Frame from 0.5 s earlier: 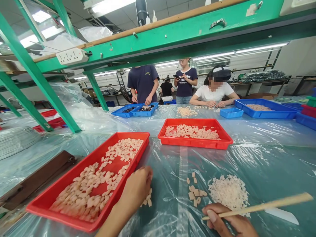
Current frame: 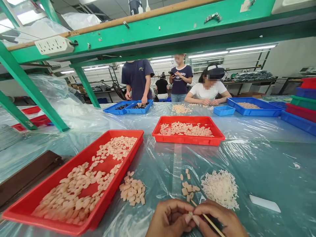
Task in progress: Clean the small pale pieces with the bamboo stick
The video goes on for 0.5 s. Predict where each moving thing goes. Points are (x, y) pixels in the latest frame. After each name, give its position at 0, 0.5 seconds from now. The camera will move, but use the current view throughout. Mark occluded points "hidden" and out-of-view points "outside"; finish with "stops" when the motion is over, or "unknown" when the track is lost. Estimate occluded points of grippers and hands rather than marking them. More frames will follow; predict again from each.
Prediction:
small pale piece: (191, 215) (184, 211)

